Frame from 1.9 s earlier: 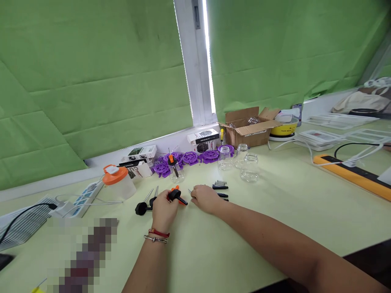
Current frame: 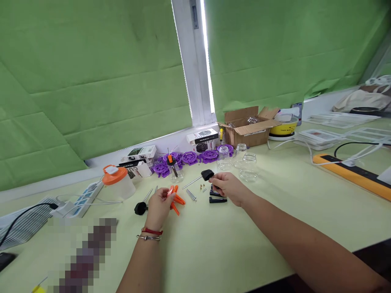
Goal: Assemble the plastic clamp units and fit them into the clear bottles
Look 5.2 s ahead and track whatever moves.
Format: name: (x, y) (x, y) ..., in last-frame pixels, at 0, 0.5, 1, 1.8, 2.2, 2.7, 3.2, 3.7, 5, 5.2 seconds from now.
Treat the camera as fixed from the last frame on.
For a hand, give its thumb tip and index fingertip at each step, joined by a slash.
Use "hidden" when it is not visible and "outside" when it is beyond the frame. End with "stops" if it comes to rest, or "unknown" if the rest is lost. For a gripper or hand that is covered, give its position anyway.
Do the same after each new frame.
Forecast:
black pump head with metal spout: (207, 175) (202, 183) (196, 189) (133, 209) stops
orange plastic lever: (173, 203) (173, 202) (173, 195) stops
clear bottle: (176, 173) (176, 173) (176, 173) (176, 173) (176, 173) (176, 165) (195, 199) (201, 247) (189, 243) (186, 240)
black pump head with orange lever: (170, 160) (170, 160) (170, 160) (170, 160) (170, 160) (167, 161) (167, 192) (189, 209) (182, 206) (180, 204)
thin metal tube: (168, 151) (168, 151) (168, 151) (168, 151) (168, 151) (163, 151) (169, 166) (203, 190) (200, 191) (198, 191)
black plastic pump tube: (175, 172) (175, 172) (175, 172) (175, 172) (175, 172) (182, 182) (194, 200) (198, 242) (188, 238) (185, 236)
left hand: (175, 193)/(173, 193) (170, 193)/(169, 197) (173, 188)/(176, 193) (132, 207)/(133, 205) (164, 175)/(158, 165) (175, 163)/(172, 157) (174, 185)/(172, 181) (194, 198)/(196, 202) (187, 194)/(188, 201) (185, 194)/(187, 201)
right hand: (208, 181)/(210, 185) (206, 190)/(207, 193) (202, 197)/(202, 199) (203, 199)/(199, 197) (206, 196)/(202, 195) (208, 188)/(205, 188) (208, 187)/(204, 193) (206, 181)/(212, 191) (203, 188)/(206, 187) (203, 187)/(205, 186)

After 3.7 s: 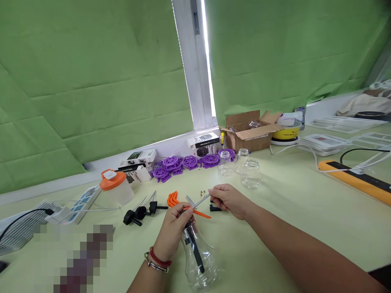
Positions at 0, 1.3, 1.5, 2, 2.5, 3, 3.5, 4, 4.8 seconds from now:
clear bottle: (200, 262) (188, 257) (184, 253) (183, 242) (183, 245) (184, 245) (184, 245) (186, 243) (198, 210)
black pump head with orange lever: (188, 220) (181, 216) (179, 214) (173, 214) (174, 215) (174, 215) (174, 216) (174, 214) (171, 209)
thin metal tube: (203, 199) (200, 199) (198, 199) (189, 195) (189, 195) (189, 195) (189, 195) (189, 195) hidden
black plastic pump tube: (198, 256) (187, 251) (183, 248) (181, 237) (182, 240) (183, 241) (183, 242) (185, 238) (196, 209)
left hand: (193, 208)/(196, 211) (187, 203)/(188, 210) (184, 202)/(187, 210) (178, 199)/(179, 208) (178, 199)/(179, 208) (179, 200)/(179, 208) (180, 200)/(180, 208) (179, 199)/(179, 207) (171, 195)/(177, 207)
right hand: (207, 189)/(213, 200) (204, 196)/(206, 195) (203, 195)/(206, 194) (207, 187)/(207, 189) (205, 194)/(203, 195) (208, 189)/(206, 190) (209, 193)/(201, 188) (204, 190)/(200, 185) (200, 228)/(195, 196)

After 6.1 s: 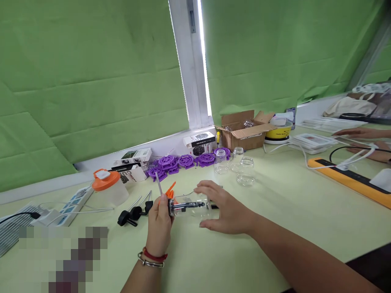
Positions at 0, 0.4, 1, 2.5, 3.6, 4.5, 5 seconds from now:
clear bottle: (195, 206) (247, 177) (261, 185) (257, 180) stops
black pump head with orange lever: (167, 208) (160, 205) hidden (180, 196) (180, 200) (179, 202) (182, 202)
black plastic pump tube: (194, 204) (183, 198) hidden (196, 219) (197, 220) (191, 217) (193, 215)
left hand: (167, 195)/(173, 208) (154, 194)/(161, 206) unknown
right hand: (202, 221)/(195, 195) (244, 190)/(257, 168) (259, 195)/(265, 181) (188, 212)/(191, 222) (189, 214)/(192, 220) (196, 216)/(188, 214) (199, 215)/(194, 219)

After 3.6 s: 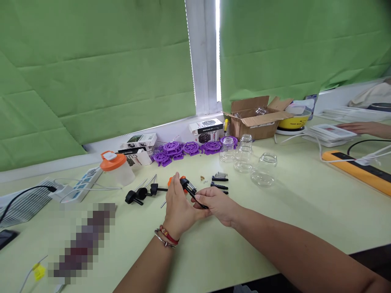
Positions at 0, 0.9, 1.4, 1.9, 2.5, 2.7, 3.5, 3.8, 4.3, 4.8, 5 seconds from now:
black pump head with orange lever: (184, 183) (182, 186) (185, 186) (187, 186) (170, 178) (167, 176) (174, 180) (174, 183) (183, 196) stops
black plastic pump tube: (200, 203) (194, 200) (196, 199) (195, 197) (183, 193) (180, 191) (189, 194) (194, 193) (219, 197) (223, 197) (224, 198)
left hand: (204, 207)/(181, 174) (198, 203)/(185, 180) (200, 202)/(189, 183) (201, 201)/(190, 184) (191, 197)/(173, 173) (188, 194)/(167, 170) (192, 197)/(174, 172) (182, 185)/(173, 177) (187, 194)/(184, 195) (209, 200)/(209, 195) (214, 203)/(215, 206)
right hand: (192, 197)/(195, 203) (199, 200)/(191, 197) (202, 199)/(197, 202) unknown

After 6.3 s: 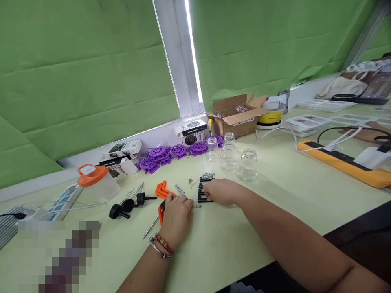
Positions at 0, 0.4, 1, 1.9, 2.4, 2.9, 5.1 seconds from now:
black pump head with orange lever: (164, 207) (162, 208) (161, 207) (158, 205) stops
small metal spring: (197, 206) (192, 197) (188, 195) (184, 194) (184, 194) (185, 190) (183, 191)
left hand: (187, 206)/(193, 211) (184, 199)/(191, 201) (180, 197)/(188, 195) (180, 195)/(185, 195) (177, 195)/(185, 192) (178, 194)/(184, 192) (176, 195)/(182, 194)
right hand: (210, 200)/(212, 200) (194, 195)/(194, 199) (191, 194)/(188, 200) (191, 191)/(189, 193) (190, 189)/(188, 191) (191, 184)/(192, 185) (204, 177)/(195, 181)

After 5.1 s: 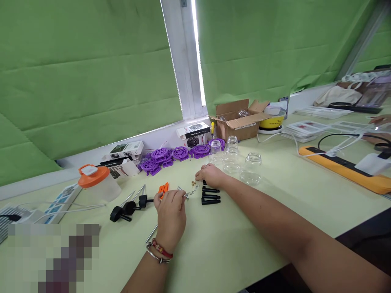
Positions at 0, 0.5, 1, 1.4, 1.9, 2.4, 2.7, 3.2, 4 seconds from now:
black pump head with orange lever: (161, 208) (161, 209) (162, 208) (162, 208) (171, 209) (175, 207) (181, 210) (181, 213) (158, 189)
small metal spring: (190, 193) (191, 194) (191, 193) (189, 195) (212, 175) (212, 178) stops
left hand: (181, 197)/(187, 196) (182, 197)/(187, 196) (182, 197)/(187, 196) (183, 197)/(188, 196) (163, 199)/(163, 207) (180, 210)/(175, 212) (184, 210)/(187, 210) (183, 208)/(189, 215) (156, 189)/(164, 186)

